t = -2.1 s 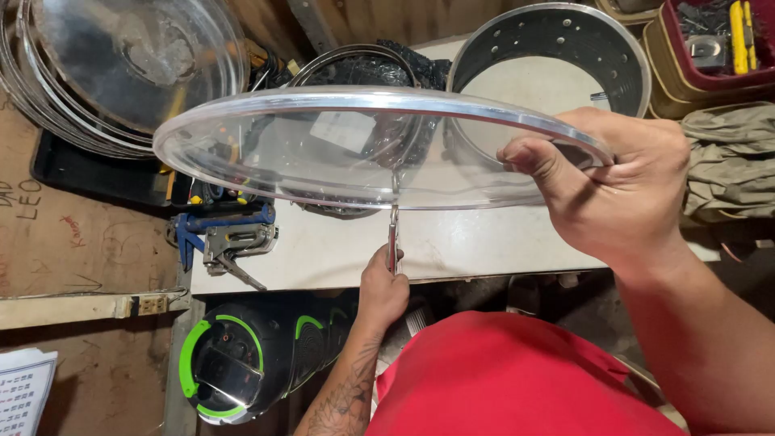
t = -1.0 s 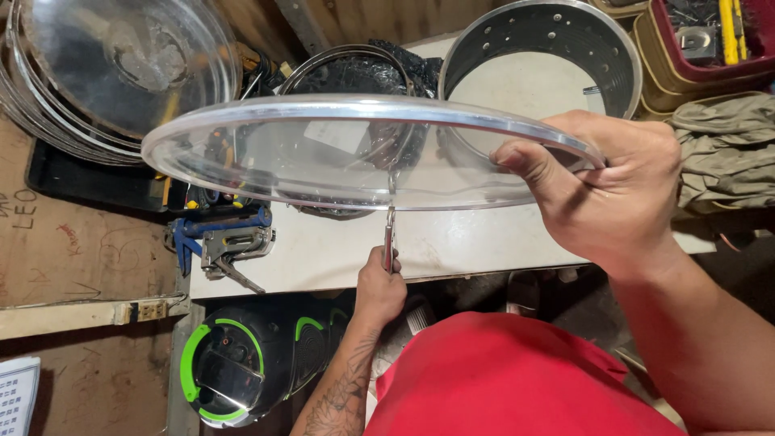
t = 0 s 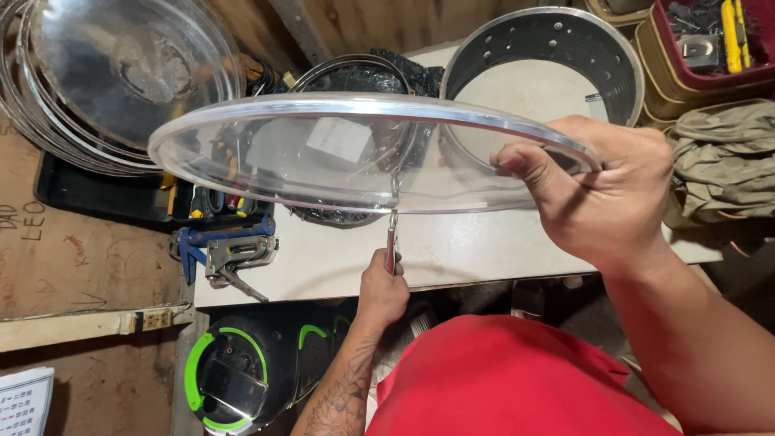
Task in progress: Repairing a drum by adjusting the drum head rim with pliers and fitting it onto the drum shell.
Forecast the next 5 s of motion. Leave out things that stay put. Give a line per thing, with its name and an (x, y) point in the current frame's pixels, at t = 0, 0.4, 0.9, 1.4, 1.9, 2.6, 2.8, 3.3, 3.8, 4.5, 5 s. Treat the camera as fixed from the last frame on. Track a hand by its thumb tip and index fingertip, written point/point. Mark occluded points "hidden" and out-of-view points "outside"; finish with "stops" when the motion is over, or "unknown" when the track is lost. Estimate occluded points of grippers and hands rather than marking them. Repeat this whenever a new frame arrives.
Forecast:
clear drum head with silver rim: (375, 153) (377, 148) (371, 147) (374, 141) (368, 148) (374, 139) (372, 141) (379, 140) (373, 140) (394, 137) (413, 124)
metal locking pliers: (391, 243) (393, 242) (393, 242) (398, 238) (396, 240) (401, 239) (400, 240) (405, 240) (407, 238) (410, 248) (410, 288)
left hand: (391, 279)/(399, 262) (395, 278)/(401, 254) (392, 276)/(401, 258) (398, 274)/(406, 253) (397, 274)/(404, 258) (401, 274)/(410, 253) (399, 273)/(407, 255) (405, 275)/(414, 257) (407, 273)/(416, 259) (412, 281)/(422, 264) (409, 299)/(430, 294)
right hand: (506, 145)/(505, 160) (505, 142)/(504, 157) (498, 145)/(499, 155) (504, 136)/(499, 150) (498, 140)/(497, 153) (505, 135)/(497, 155) (502, 140)/(496, 154) (509, 140)/(504, 151) (505, 142)/(498, 155) (514, 137)/(507, 152) (529, 126)/(530, 144)

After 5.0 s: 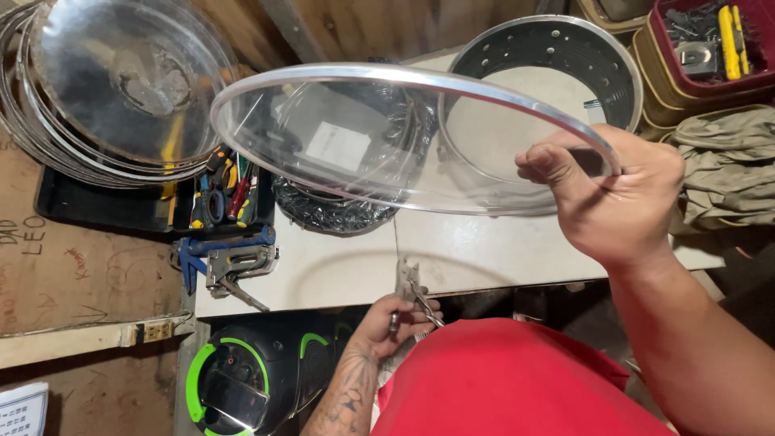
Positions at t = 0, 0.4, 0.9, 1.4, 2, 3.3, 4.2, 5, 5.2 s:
clear drum head with silver rim: (414, 139) (447, 156) (485, 114) (483, 113) (484, 116) (446, 149) (435, 151) (436, 145) (435, 144)
metal locking pliers: (412, 297) (415, 296) (433, 265) (442, 257) (440, 256) (428, 247) stops
left hand: (412, 308)/(432, 303) (405, 296)/(427, 300) (442, 314)/(450, 278) (444, 307)/(451, 245) (440, 303)/(446, 242) (433, 273)/(433, 268) (425, 287)/(434, 273) (425, 287)/(433, 268) (425, 289)/(433, 275)
right hand: (531, 142)/(532, 159) (528, 155)/(529, 167) (603, 120)/(593, 140) (621, 124)/(603, 149) (623, 125)/(603, 154) (573, 164)/(561, 179) stops

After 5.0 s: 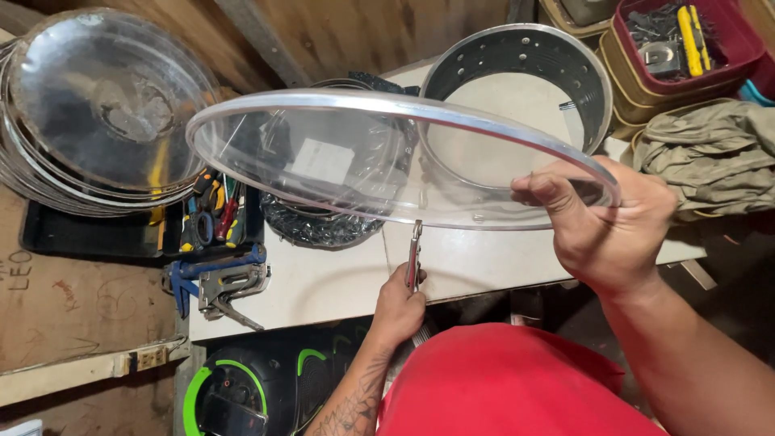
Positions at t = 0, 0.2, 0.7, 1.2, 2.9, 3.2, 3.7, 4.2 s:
clear drum head with silver rim: (403, 159) (402, 158) (402, 156) (399, 153) (400, 167) (435, 161) (435, 156) (421, 154)
metal locking pliers: (414, 257) (415, 258) (413, 256) (416, 256) (387, 257) (395, 255) (394, 256) (391, 259)
left hand: (415, 295)/(422, 275) (415, 297)/(423, 282) (414, 295)/(422, 272) (415, 294)/(423, 274) (388, 291)/(389, 276) (392, 291)/(395, 280) (392, 292)/(394, 278) (390, 298)/(396, 276)
right hand: (531, 168)/(522, 184) (532, 166)/(522, 185) (531, 167)/(522, 183) (529, 164)/(521, 180) (713, 143)/(746, 113) (646, 188)/(624, 150) (580, 154)/(564, 147) (554, 122)/(540, 143)

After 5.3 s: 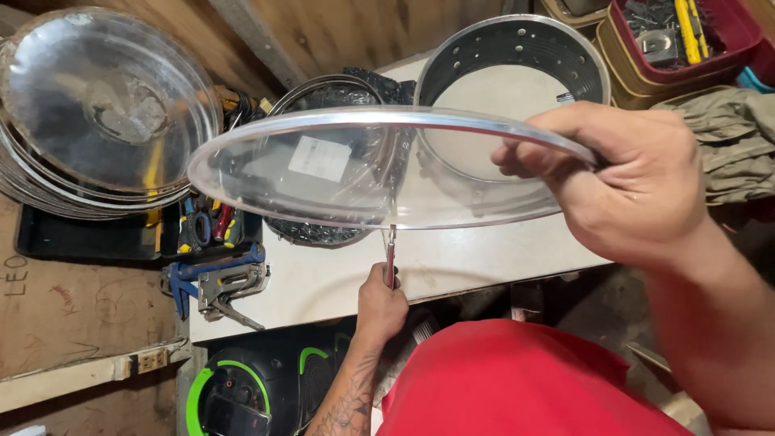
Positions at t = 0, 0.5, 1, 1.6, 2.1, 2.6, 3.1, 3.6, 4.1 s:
clear drum head with silver rim: (395, 167) (360, 182) (365, 171) (363, 167) (361, 166) (359, 171) (358, 164) stops
right hand: (522, 143)/(508, 150) (517, 168)/(496, 173) (513, 157)/(497, 168) stops

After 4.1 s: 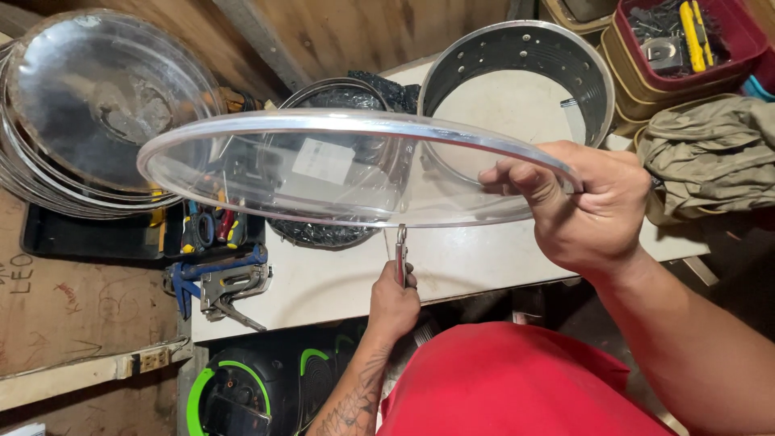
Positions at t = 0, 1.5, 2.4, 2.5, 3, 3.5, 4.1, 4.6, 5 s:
clear drum head with silver rim: (360, 168) (364, 165) (365, 178) (367, 181) (404, 172) (471, 143) (495, 122) (477, 107) (457, 139)
metal locking pliers: (401, 257) (409, 258) (408, 261) (410, 261) (418, 279) (374, 355) (365, 399) (408, 296) (428, 281)
left hand: (405, 289)/(412, 273) (414, 293)/(420, 272) (416, 284)/(418, 277) (417, 284)/(418, 279) (421, 315)/(431, 300) (375, 375)/(378, 370) (367, 413)/(369, 415) (410, 340)/(413, 292) (429, 325)/(429, 270)
right hand: (519, 164)/(499, 175) (530, 169)/(510, 181) (536, 179)/(512, 187) (536, 181)/(513, 188) (536, 172)/(514, 182) (586, 143)/(572, 162) (621, 142)/(604, 156) (627, 144)/(602, 155) (638, 170)/(602, 177)

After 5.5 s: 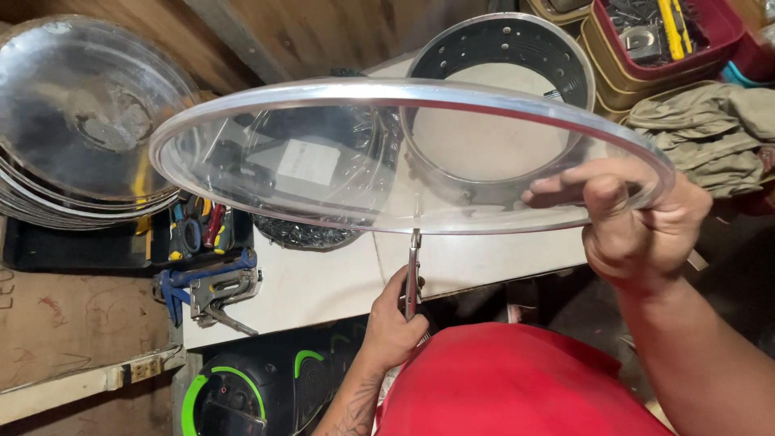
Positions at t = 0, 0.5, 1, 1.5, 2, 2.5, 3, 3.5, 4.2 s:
clear drum head with silver rim: (412, 155) (404, 161) (410, 152) (387, 169) (386, 162) (381, 161) (380, 168) stops
left hand: (418, 317)/(416, 267) (417, 313)/(414, 264) (421, 292)/(420, 282) (418, 283)/(410, 289) (409, 299)/(417, 279) stops
right hand: (596, 176)/(567, 183) (585, 176)/(554, 185) (591, 177)/(555, 185) (576, 187)/(531, 198) (569, 185)/(527, 196) (568, 183)/(525, 196) (565, 188)/(532, 195) (563, 188)/(522, 199) (559, 189)/(522, 200)

